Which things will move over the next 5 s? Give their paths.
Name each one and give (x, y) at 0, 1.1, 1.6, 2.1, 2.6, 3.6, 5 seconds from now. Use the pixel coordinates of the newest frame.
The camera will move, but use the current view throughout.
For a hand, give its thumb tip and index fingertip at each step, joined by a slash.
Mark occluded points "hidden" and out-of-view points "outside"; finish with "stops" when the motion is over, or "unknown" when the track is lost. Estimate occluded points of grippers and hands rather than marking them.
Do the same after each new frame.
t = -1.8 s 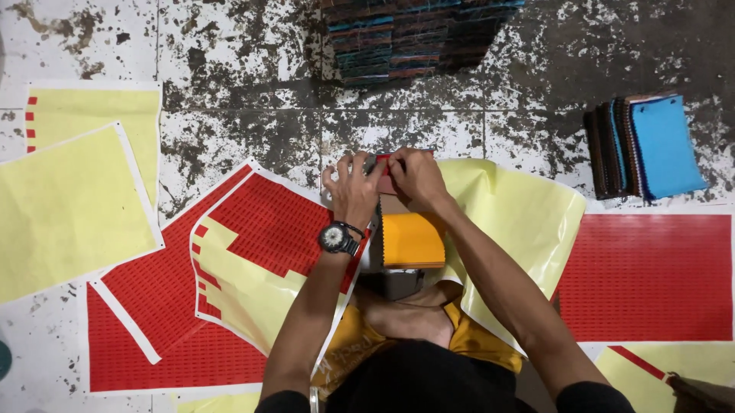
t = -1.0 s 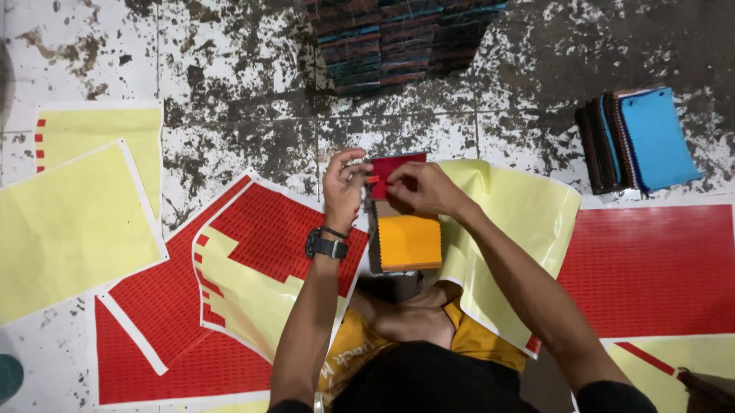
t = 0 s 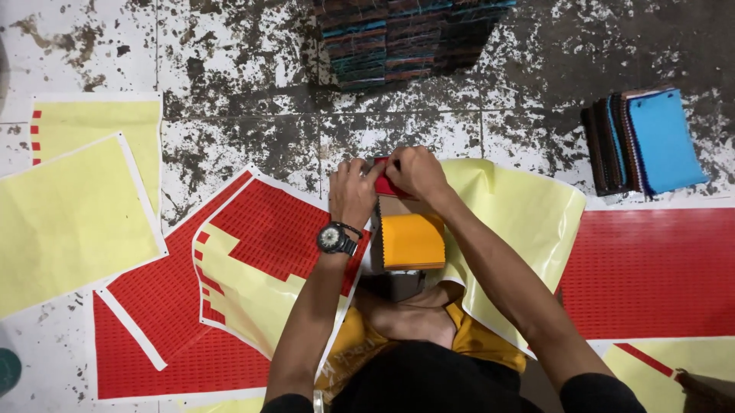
small red sticker: hidden hidden (391, 188) (383, 167) (384, 167) hidden hidden
left hand: (367, 178)/(379, 168) (383, 152)/(394, 150) (377, 148)/(380, 144) (360, 173)/(365, 166) (375, 178)/(385, 169) (380, 168)/(381, 165) (372, 181)/(386, 164)
right hand: (391, 171)/(391, 168) (394, 194)/(389, 191) (396, 191)/(393, 188) (389, 167)/(386, 166) (390, 171)/(389, 169) (392, 167)/(391, 166) (394, 160)/(401, 167)

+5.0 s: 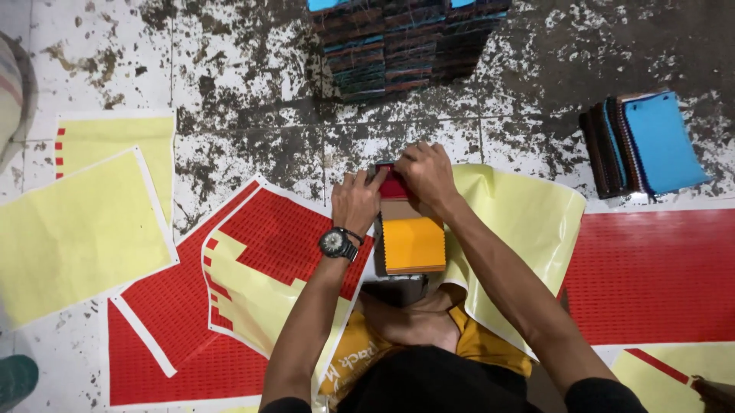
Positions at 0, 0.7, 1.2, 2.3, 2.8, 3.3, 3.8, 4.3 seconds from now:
left hand: (373, 187)/(386, 170) (371, 156)/(386, 155) (362, 156)/(377, 155) (374, 182)/(385, 172) (366, 184)/(375, 165) (375, 164)/(393, 171) (371, 160)/(386, 169) (394, 195)/(398, 181)
right hand: (394, 166)/(401, 172) (389, 199)/(384, 195) (387, 204)/(384, 201) (389, 174)/(390, 175) (401, 169)/(404, 174) (397, 212)/(399, 180) (404, 210)/(400, 181) (417, 253)/(415, 255)

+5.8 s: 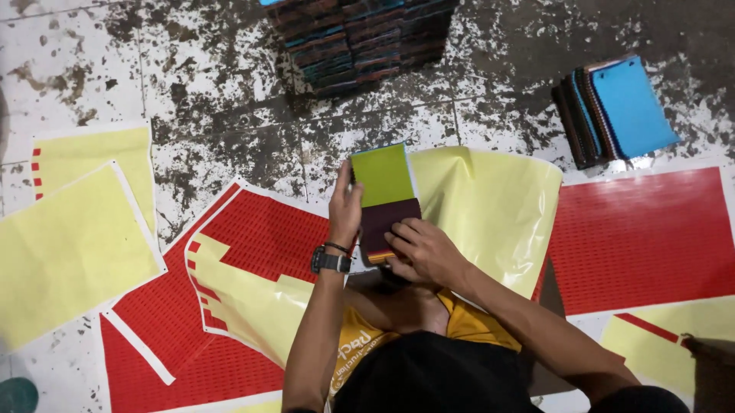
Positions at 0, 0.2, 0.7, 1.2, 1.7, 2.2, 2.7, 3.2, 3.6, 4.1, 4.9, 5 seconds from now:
multicolored fabric swatch book: (388, 204) (390, 205) (379, 202) (368, 201) stops
yellow backing sheet with a narrow strip of red stickers: (485, 220) (485, 220) (485, 220) (485, 225) (486, 246) (482, 254) (483, 253) (485, 252) (482, 253) (483, 252) (479, 253) (476, 253)
small red sticker: hidden hidden hidden hidden hidden (545, 196) (547, 195) (547, 195) (546, 194) (543, 198) (529, 184) (527, 183)
left hand: (360, 185)/(346, 162) (362, 176)/(355, 158) (371, 188)/(361, 165) (458, 192)/(465, 178) (533, 224)/(538, 191) (530, 212)/(533, 195) (530, 208)/(533, 197) (529, 211)/(533, 198) (530, 209)/(534, 197) (541, 203)/(537, 199) (536, 205)/(525, 185) (536, 205)/(523, 186)
right hand: (386, 257)/(387, 242) (389, 249)/(388, 241) (391, 246)/(398, 240) (544, 205)/(552, 190) (552, 205)/(550, 203) (538, 203)/(547, 205) (538, 203)/(546, 205) (541, 203)/(546, 204) (539, 205)/(546, 206) (539, 199)/(546, 200) stops

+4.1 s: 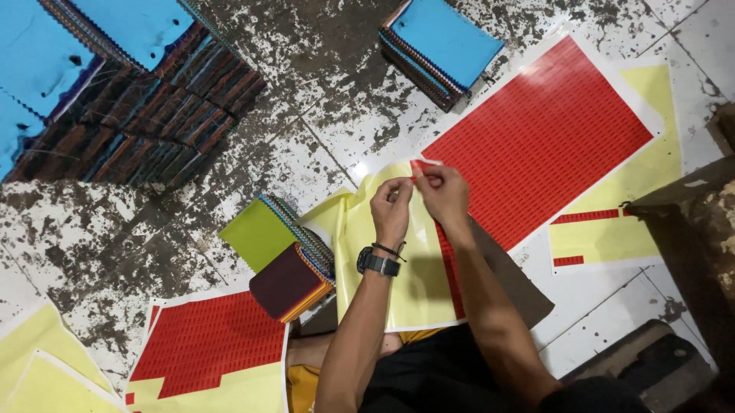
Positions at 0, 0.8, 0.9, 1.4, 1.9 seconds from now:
small red sticker: (416, 172) (393, 169) (392, 169) (386, 151) (382, 166)
small red sticker: hidden (416, 164) (414, 164) (412, 174) (389, 188)
left hand: (410, 182)/(409, 179) (409, 185)/(392, 171) (410, 186)/(392, 172) (409, 180)/(384, 155) (407, 196)/(381, 169)

